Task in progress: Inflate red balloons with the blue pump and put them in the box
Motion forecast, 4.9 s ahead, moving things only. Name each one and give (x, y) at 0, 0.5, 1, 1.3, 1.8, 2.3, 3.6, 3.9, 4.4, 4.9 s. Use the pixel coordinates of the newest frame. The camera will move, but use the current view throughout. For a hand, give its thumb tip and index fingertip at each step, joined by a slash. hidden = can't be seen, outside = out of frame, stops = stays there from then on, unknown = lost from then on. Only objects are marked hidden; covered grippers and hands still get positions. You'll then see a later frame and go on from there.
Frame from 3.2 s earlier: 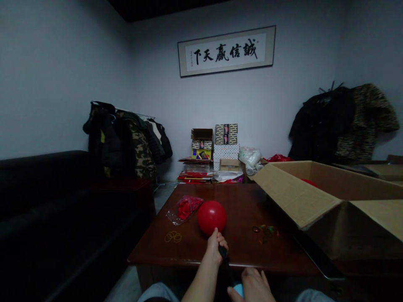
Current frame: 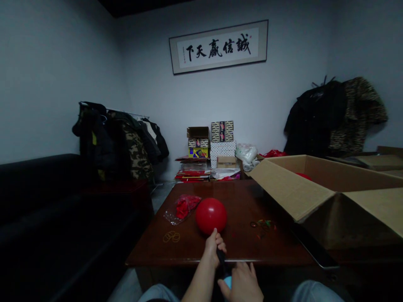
blue hand pump: (227, 279) (234, 285) (233, 279) (229, 275) (231, 288) (235, 294) (242, 291) (233, 268) (238, 287) (239, 280)
left hand: (215, 227)/(216, 237) (217, 220)/(216, 229) (218, 222)/(218, 233) (218, 226)/(219, 236) (213, 225)/(214, 233) (216, 222)/(215, 232) (215, 214)/(215, 222) (217, 214)/(217, 224) (218, 221)/(217, 229) (218, 217)/(218, 226)

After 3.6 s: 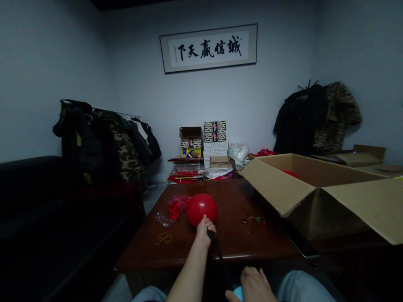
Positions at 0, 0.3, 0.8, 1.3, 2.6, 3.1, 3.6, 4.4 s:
red balloon: (201, 210) (204, 210) (205, 210) (205, 210) (200, 192) (196, 191) (202, 192) (198, 183)
blue hand pump: (233, 287) (225, 265) (229, 284) (231, 276) (214, 221) (217, 238) (220, 231) (221, 218)
left hand: (207, 214)/(207, 222) (210, 214)/(209, 223) (210, 220)/(210, 229) (211, 217)/(210, 225) (205, 198)/(206, 204) (201, 196)/(200, 200) (204, 199)/(204, 203) (207, 189)/(209, 198)
right hand: (228, 285)/(236, 277) (218, 253)/(228, 250) (226, 283)/(234, 279) unknown

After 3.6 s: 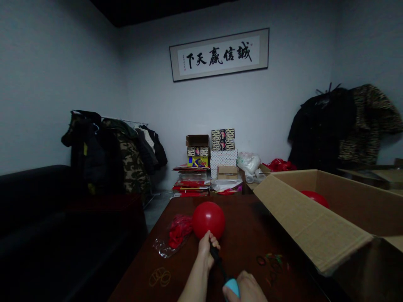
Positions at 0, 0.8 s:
red balloon: (208, 221) (203, 212)
blue hand pump: (230, 284) (232, 267)
right hand: (229, 287)/(235, 285) (225, 263)/(229, 259)

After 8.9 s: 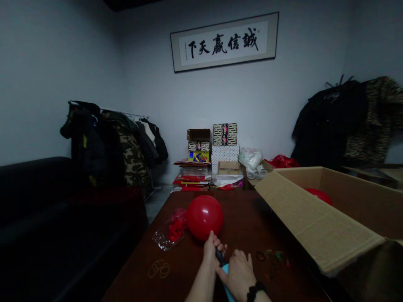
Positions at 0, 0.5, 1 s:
blue hand pump: (225, 273) (231, 287) (234, 291)

